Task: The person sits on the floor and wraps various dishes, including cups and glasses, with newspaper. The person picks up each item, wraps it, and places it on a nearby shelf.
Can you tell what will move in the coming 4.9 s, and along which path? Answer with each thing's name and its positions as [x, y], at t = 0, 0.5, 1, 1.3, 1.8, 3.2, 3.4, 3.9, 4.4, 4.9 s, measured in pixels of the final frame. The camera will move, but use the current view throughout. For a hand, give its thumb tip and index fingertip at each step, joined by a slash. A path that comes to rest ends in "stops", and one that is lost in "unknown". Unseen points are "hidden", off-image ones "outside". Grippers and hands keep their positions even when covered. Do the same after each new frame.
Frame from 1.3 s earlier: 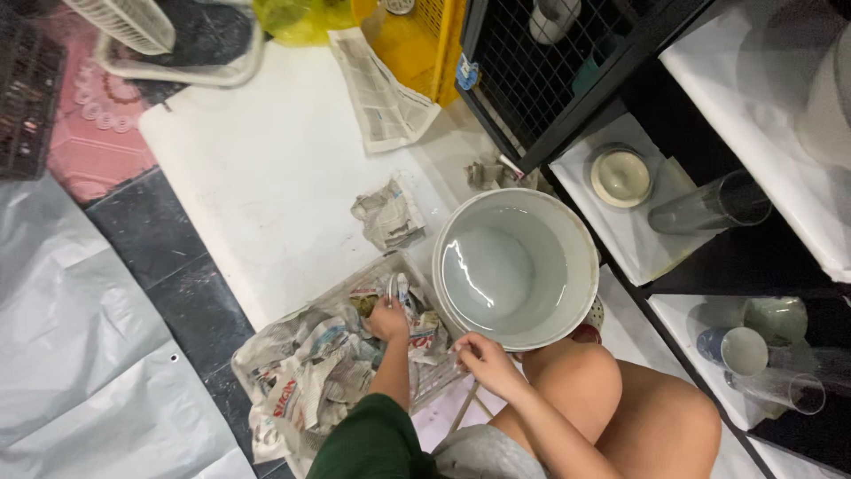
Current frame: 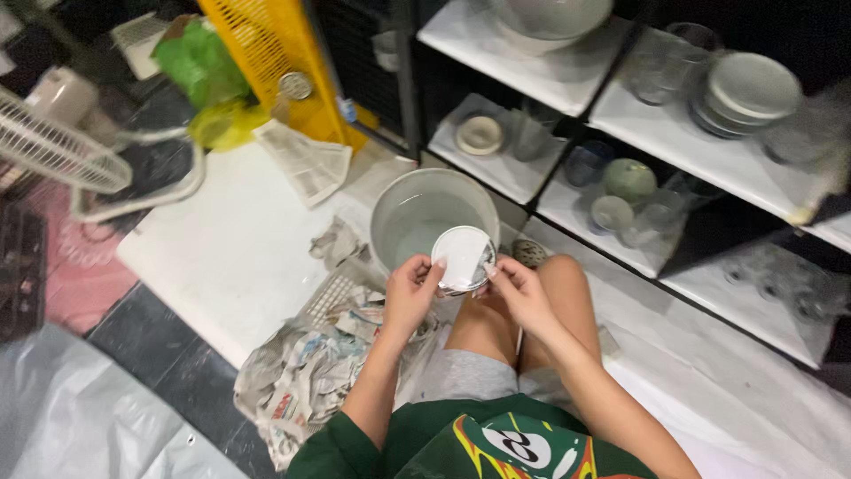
small white dish: [463, 258] [607, 252] [721, 275] outside outside outside outside hidden hidden hidden
crumpled newspaper bunch: [308, 377] [308, 377] [308, 377] [308, 377] [308, 377] [308, 377] [308, 377] [308, 377] [332, 364] [345, 354]
left hand: [443, 263]/[441, 274] [590, 242]/[577, 256] [706, 266]/[687, 278] [780, 293]/[761, 301] outside outside [772, 294]/[780, 284] [401, 288]/[406, 279] [350, 388]/[304, 368] [371, 341]/[340, 330]
right hand: [492, 269]/[485, 280] [634, 275]/[619, 284] [738, 312]/[712, 314] outside/[848, 360] outside outside outside [489, 280]/[496, 283] [377, 353]/[368, 332] [404, 379]/[378, 364]

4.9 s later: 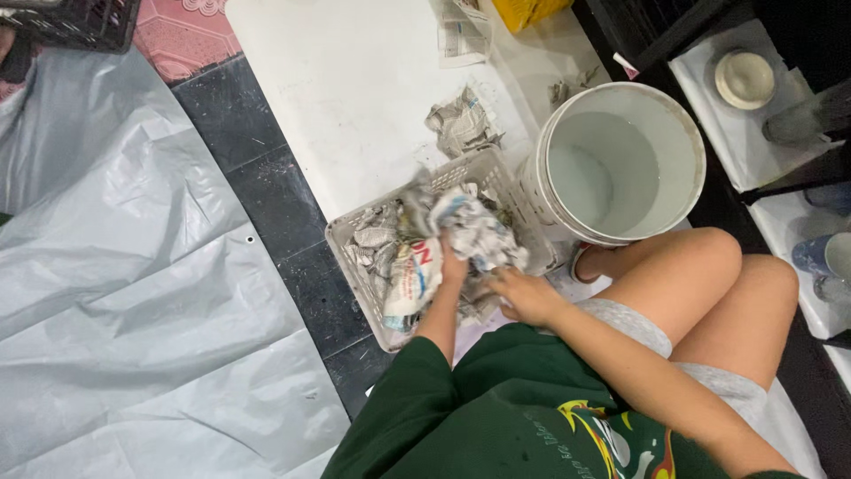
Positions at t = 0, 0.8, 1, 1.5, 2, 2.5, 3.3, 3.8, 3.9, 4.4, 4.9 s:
newspaper-wrapped glass: hidden [403, 212] [403, 212] [403, 212] [406, 212] [382, 225] [536, 251] [539, 230] [533, 228] [504, 273] [493, 259]
left hand: [466, 249]/[439, 223] [442, 257]/[420, 241] [460, 269]/[452, 245] [403, 234]/[399, 222] [418, 231]/[390, 205] [400, 236]/[373, 210] [491, 201]/[509, 187] [565, 263]/[525, 220] [557, 261]/[516, 218] [450, 229]/[496, 217] [439, 224]/[483, 210]
right hand: [505, 310]/[484, 282] [495, 259]/[488, 234] [473, 257]/[453, 228] [507, 288]/[486, 261] [489, 289]/[477, 261] [480, 291]/[476, 263] [515, 283]/[521, 245] [541, 294]/[561, 247] [541, 287]/[552, 250] [597, 251]/[585, 254] [699, 230]/[677, 219]

